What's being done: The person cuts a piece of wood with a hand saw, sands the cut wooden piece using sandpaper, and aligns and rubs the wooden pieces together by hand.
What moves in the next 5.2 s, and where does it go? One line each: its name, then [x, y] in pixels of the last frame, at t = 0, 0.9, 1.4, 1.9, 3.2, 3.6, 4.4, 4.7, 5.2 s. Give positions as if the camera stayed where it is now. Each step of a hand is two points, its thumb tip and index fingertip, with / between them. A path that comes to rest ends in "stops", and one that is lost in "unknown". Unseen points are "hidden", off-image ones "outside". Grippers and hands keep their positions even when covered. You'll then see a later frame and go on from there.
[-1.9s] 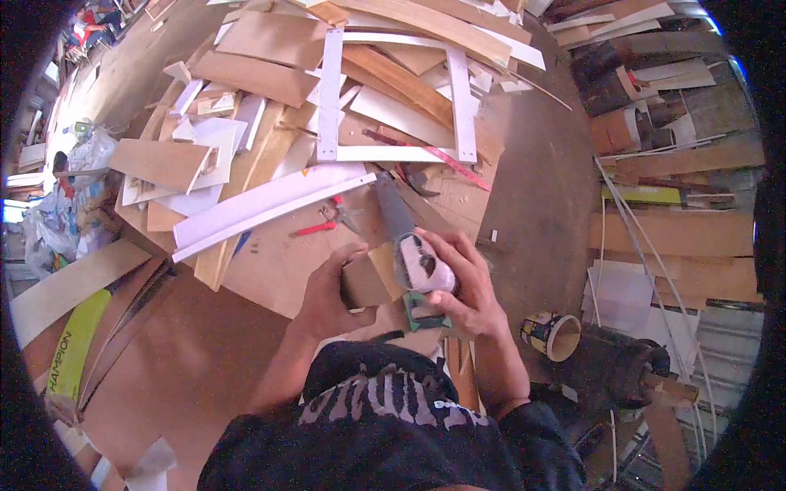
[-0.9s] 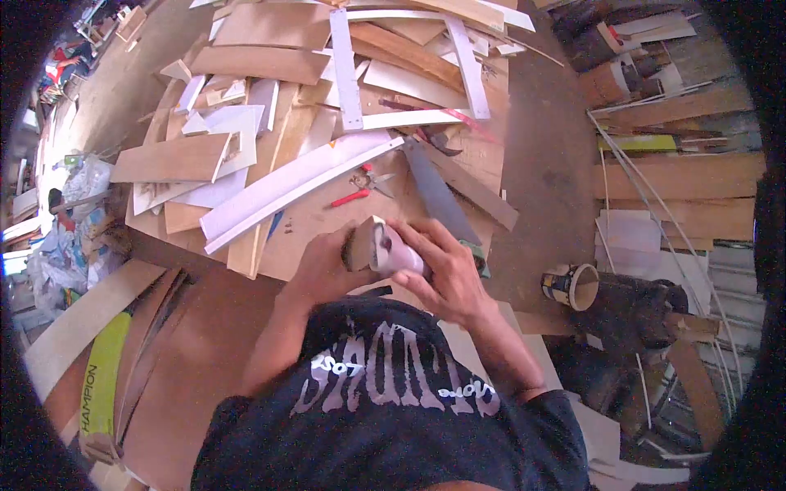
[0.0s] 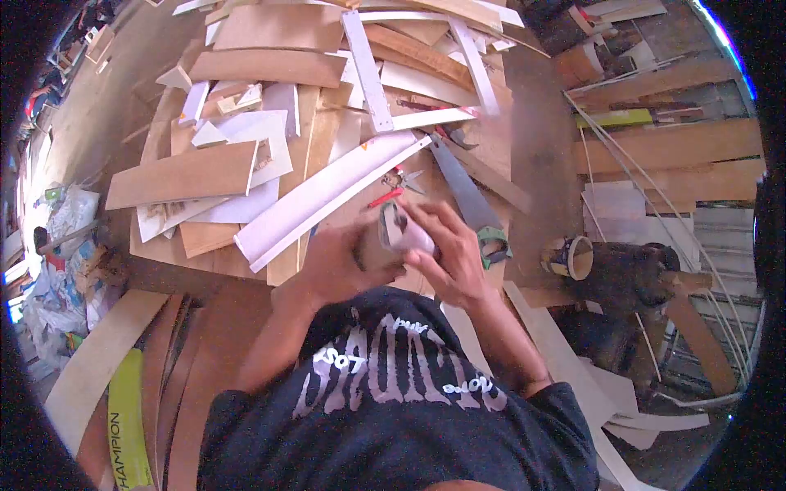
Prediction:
thick wooden block: [371, 249] [416, 242] [442, 262] [414, 224] [438, 227] [427, 217] [431, 197] [440, 206] [410, 212]
reddish-brown sandpaper sheet: [407, 233] [459, 234] [455, 214] [454, 202] [456, 201] [458, 198] [475, 190] [470, 192] [466, 201]
small white board strip: [393, 225] [387, 214] [393, 231] [398, 246] [401, 240] [391, 243] [407, 234] [401, 232] [392, 230]
left hand: [400, 274]/[386, 223] [443, 262]/[409, 218] [463, 279]/[429, 249] [441, 241]/[413, 205] [462, 252]/[446, 193] [455, 240]/[441, 192] [455, 227]/[442, 175] [461, 223]/[450, 178] [420, 235]/[420, 167]
right hand: [407, 255]/[409, 201] [464, 255]/[457, 211] [465, 228]/[446, 205] [492, 186]/[447, 190] [477, 196]/[465, 181] [478, 194]/[465, 177] [495, 190]/[482, 178] [491, 192]/[465, 185] [486, 198]/[495, 188]

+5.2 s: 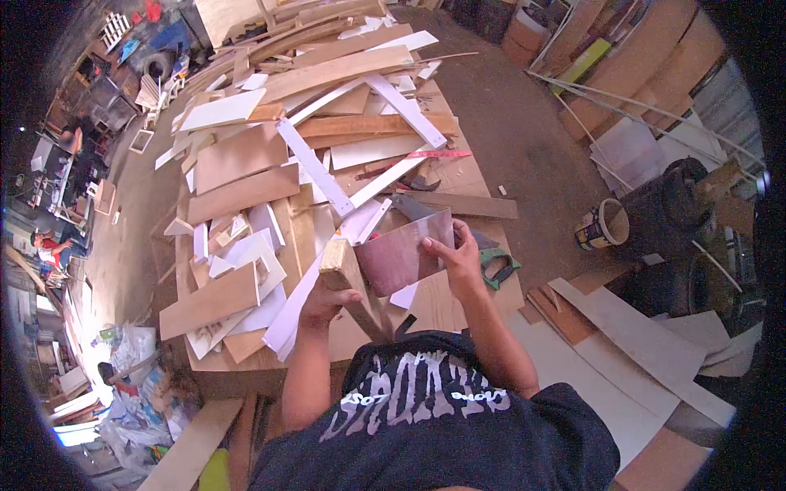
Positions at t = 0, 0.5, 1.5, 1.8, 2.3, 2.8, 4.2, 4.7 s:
thick wooden block: [351, 285] [353, 280] [404, 255] [401, 256] [396, 264] [349, 284] [275, 340] [278, 336]
reddish-brown sandpaper sheet: [404, 253] [409, 246] [428, 275] [426, 274] [427, 282] [412, 268] [325, 332] [311, 333]
small white board strip: [404, 292] [404, 292] [404, 292] [407, 280] [407, 284] [400, 273] [375, 294] [373, 293]
left hand: [360, 301]/[352, 243] [370, 282]/[361, 244] [414, 271]/[391, 254] [411, 271]/[389, 255] [412, 277]/[398, 254] [375, 299]/[359, 261] [302, 370]/[290, 322] [299, 368]/[290, 319]
right hand: [426, 240]/[438, 224] [438, 234]/[450, 222] [432, 277]/[443, 257] [419, 274]/[434, 243] [417, 275]/[429, 248] [411, 264]/[410, 242] [330, 337]/[332, 313] [316, 339]/[309, 300]

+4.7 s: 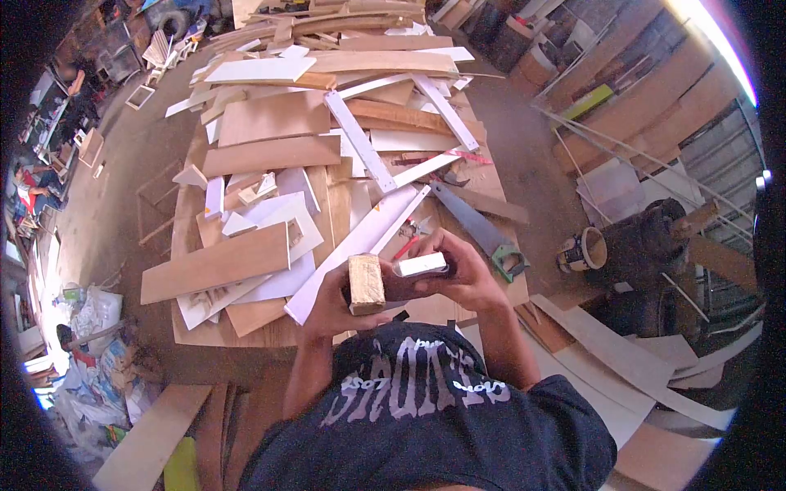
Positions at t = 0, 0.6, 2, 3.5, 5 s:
thick wooden block: [366, 286] [365, 286] [385, 279] [462, 253] [465, 250]
reddish-brown sandpaper sheet: [411, 280] [411, 284] [417, 240] [481, 213] [485, 227]
small white board strip: [420, 266] [418, 275] [417, 277] [483, 247] [508, 256]
left hand: [388, 322]/[383, 267] [388, 322]/[378, 257] [406, 315]/[401, 249] [485, 266]/[465, 215] [481, 273]/[470, 217]
right hand: [417, 286]/[415, 246] [412, 297]/[408, 268] [409, 238]/[423, 204] [489, 222]/[480, 197] [515, 274]/[490, 220]

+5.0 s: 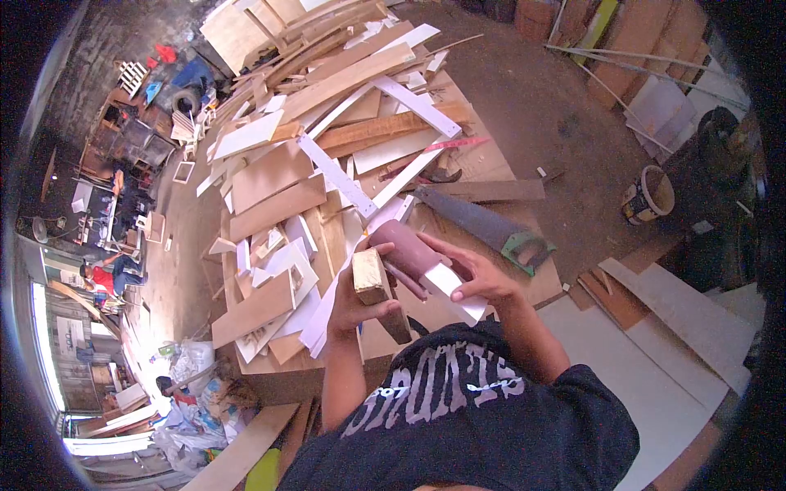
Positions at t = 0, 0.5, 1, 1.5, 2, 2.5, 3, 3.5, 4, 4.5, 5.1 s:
thick wooden block: [377, 287] [379, 298] [376, 300] [380, 311] [331, 342] [258, 371] [257, 371] [268, 363] [280, 350] [287, 338] [274, 341]
reddish-brown sandpaper sheet: [404, 254] [409, 262] [411, 273] [409, 278] [375, 315] [303, 344] [307, 344] [292, 353] [305, 339] [308, 336] [308, 330]
small white board strip: [440, 281] [440, 298] [424, 330] [400, 339] [334, 375] [229, 401] [199, 395] [209, 395] [218, 394] [216, 390] [201, 391]
left hand: [400, 308]/[384, 248] [402, 322]/[386, 259] [405, 330]/[377, 239] [407, 332]/[373, 263] [353, 374]/[349, 312] [268, 396]/[263, 337] [272, 398]/[270, 346] [281, 381]/[279, 330] [294, 366]/[283, 316] [301, 339]/[271, 281] [289, 347]/[264, 295]
right hand: [448, 303]/[426, 238] [436, 312]/[433, 250] [434, 321]/[428, 242] [429, 299]/[414, 251] [404, 321]/[387, 278] [353, 343]/[352, 292] [319, 363]/[329, 312] [326, 357]/[327, 314] [332, 347]/[347, 307] [338, 337]/[352, 313] [329, 332]/[341, 315]

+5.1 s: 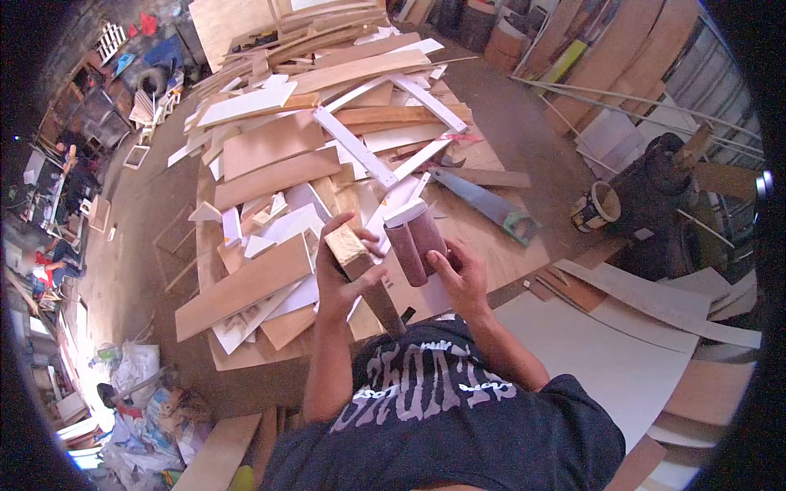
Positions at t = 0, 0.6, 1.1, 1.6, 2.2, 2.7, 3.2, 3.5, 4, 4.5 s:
thick wooden block: [362, 270] [357, 280] [370, 281] [382, 258] [411, 273] [456, 221] [498, 192] [520, 184] [541, 162] [493, 183]
reddish-brown sandpaper sheet: [416, 247] [408, 263] [407, 264] [415, 236] [439, 243] [464, 221] [453, 227] [447, 231] [435, 244] [453, 240]
small white board strip: [421, 258] [418, 283] [414, 290] [425, 231] [453, 228] [525, 192] [525, 192] [481, 227] [455, 226] [474, 234]
left hand: [389, 271]/[352, 214] [377, 273]/[344, 221] [393, 284]/[363, 225] [401, 245]/[368, 221] [403, 250]/[367, 248] [447, 200]/[407, 199] [500, 190]/[460, 177] [486, 234]/[449, 220] [456, 239]/[431, 240] [469, 249]/[451, 239]
right hand: [428, 254]/[431, 241] [434, 264]/[420, 254] [424, 269]/[420, 253] [412, 266]/[427, 220] [443, 261]/[450, 235] [494, 226]/[493, 228] [525, 183]/[493, 183] [534, 172]/[517, 170] [540, 159]/[534, 147] [482, 197]/[475, 176]

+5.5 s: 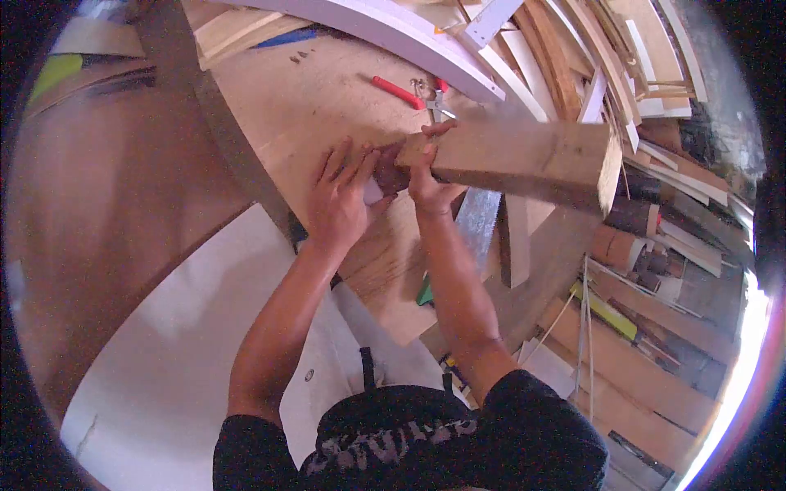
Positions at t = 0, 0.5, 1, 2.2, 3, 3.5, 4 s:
thick wooden block: [506, 162] [497, 160] [515, 137] [496, 195] [495, 170] [519, 136] [498, 178]
small white board strip: [373, 189] [367, 196] [366, 198] stops
right hand: [446, 152]/[445, 130] [407, 166]/[431, 133] [442, 137]/[453, 120] [437, 158]/[443, 139] [420, 164]/[447, 143] [430, 134]/[463, 113] [415, 147]/[452, 134]

